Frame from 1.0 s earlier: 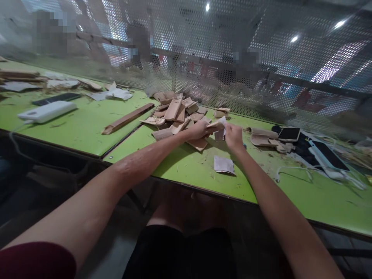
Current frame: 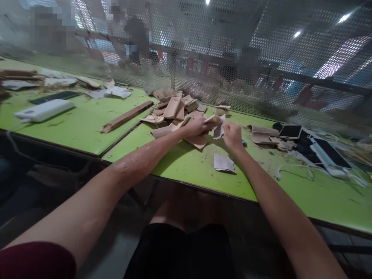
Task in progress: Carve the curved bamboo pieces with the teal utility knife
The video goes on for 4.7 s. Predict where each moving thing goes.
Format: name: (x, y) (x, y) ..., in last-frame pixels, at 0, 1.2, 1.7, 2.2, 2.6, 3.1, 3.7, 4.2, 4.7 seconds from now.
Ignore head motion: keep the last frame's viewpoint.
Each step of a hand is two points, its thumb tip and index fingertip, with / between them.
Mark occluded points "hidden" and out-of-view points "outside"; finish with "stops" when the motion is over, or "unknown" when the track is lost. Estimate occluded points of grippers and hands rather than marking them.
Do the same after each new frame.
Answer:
curved bamboo piece: (213, 121) (209, 119) (207, 117) (209, 120) (209, 131) (212, 138) (219, 139) stops
teal utility knife: (244, 143) (244, 143) (244, 143) (231, 132) (238, 123) (238, 118) (239, 154) (233, 152) (232, 149)
left hand: (217, 124)/(208, 130) (213, 123)/(211, 127) (213, 121)/(214, 121) (215, 127)/(206, 130) (209, 131)/(202, 133) (207, 137)/(211, 132) (211, 133)/(218, 134) stops
right hand: (224, 121)/(226, 131) (230, 124)/(227, 127) (235, 131)/(232, 127) (229, 134)/(228, 131) (237, 125)/(235, 123) (239, 110)/(239, 115) (234, 156)/(242, 161) (231, 156)/(235, 156) (233, 151)/(233, 149)

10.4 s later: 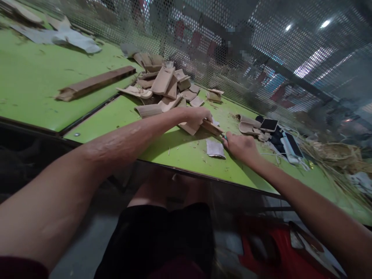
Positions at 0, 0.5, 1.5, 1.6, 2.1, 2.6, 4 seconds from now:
curved bamboo piece: (211, 128) (210, 128) (210, 127) (209, 127) (209, 120) (207, 119) (206, 124)
teal utility knife: (225, 138) (225, 136) (224, 136) (224, 137) (226, 139) (233, 137) (243, 136)
left hand: (197, 125)/(208, 127) (197, 122)/(210, 126) (197, 124)/(210, 127) (197, 123)/(212, 126) (203, 123)/(210, 116) (204, 121)/(206, 114) (202, 118)/(203, 116)
right hand: (223, 139)/(229, 140) (223, 138)/(227, 137) (222, 139)/(224, 137) (222, 139)/(225, 137) (223, 140)/(228, 139) (230, 136)/(233, 139) (238, 133)/(240, 136)

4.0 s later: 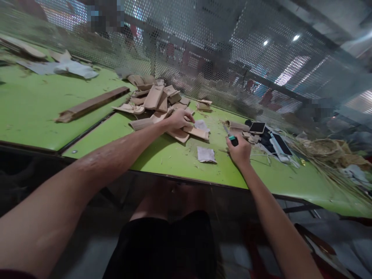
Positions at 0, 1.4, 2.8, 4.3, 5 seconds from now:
curved bamboo piece: (196, 132) (200, 133) (195, 130) hidden (197, 141)
teal utility knife: (232, 139) (221, 140) (208, 137) (207, 154) (209, 154)
left hand: (192, 127)/(193, 124) (201, 134)/(201, 136) (198, 109)/(188, 120) unknown
right hand: (227, 138)/(230, 140) (217, 139)/(220, 142) (200, 131)/(199, 132) (207, 157)/(207, 157) (208, 159)/(209, 160)

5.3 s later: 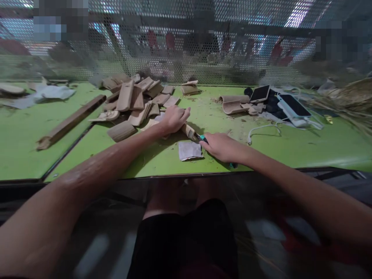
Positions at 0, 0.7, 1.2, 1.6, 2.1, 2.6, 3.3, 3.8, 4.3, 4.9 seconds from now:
teal utility knife: (204, 139) (199, 139) (199, 138) (196, 139) (196, 142) (198, 141) (200, 140) (199, 139) (197, 139) (195, 140)
left hand: (189, 109)/(182, 123) (189, 110)/(182, 122) (188, 110)/(182, 122) (185, 114)/(173, 124) (185, 114)/(174, 124) (189, 109)/(181, 123) (188, 108)/(181, 122) (186, 109)/(179, 122) (186, 108)/(182, 119) (188, 108)/(183, 120)
right hand: (200, 142)/(205, 145) (202, 146)/(201, 146) (207, 147)/(201, 148) (204, 147)/(199, 148) (202, 145)/(201, 144) unknown

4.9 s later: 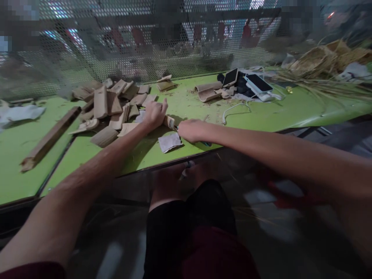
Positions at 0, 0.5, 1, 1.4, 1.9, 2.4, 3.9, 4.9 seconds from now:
curved bamboo piece: (168, 122) (167, 124) (166, 126) (166, 125) (166, 123) (165, 126) (164, 121) (161, 123)
teal utility knife: (178, 130) (178, 130) (191, 128) (179, 130) (184, 127) (188, 124) (193, 120) (198, 119)
left hand: (166, 101)/(164, 114) (164, 104)/(160, 116) (162, 106)/(155, 117) (162, 105)/(157, 117) (164, 101)/(159, 115) (165, 110)/(152, 116) (166, 116)/(168, 115) (164, 123)/(168, 121)
right hand: (189, 135)/(183, 135) (188, 137)/(181, 135) (190, 131)/(189, 134) (183, 132)/(182, 132) (183, 133)/(179, 134) (182, 125)/(187, 128) (187, 120)/(192, 125) (192, 116)/(198, 122)

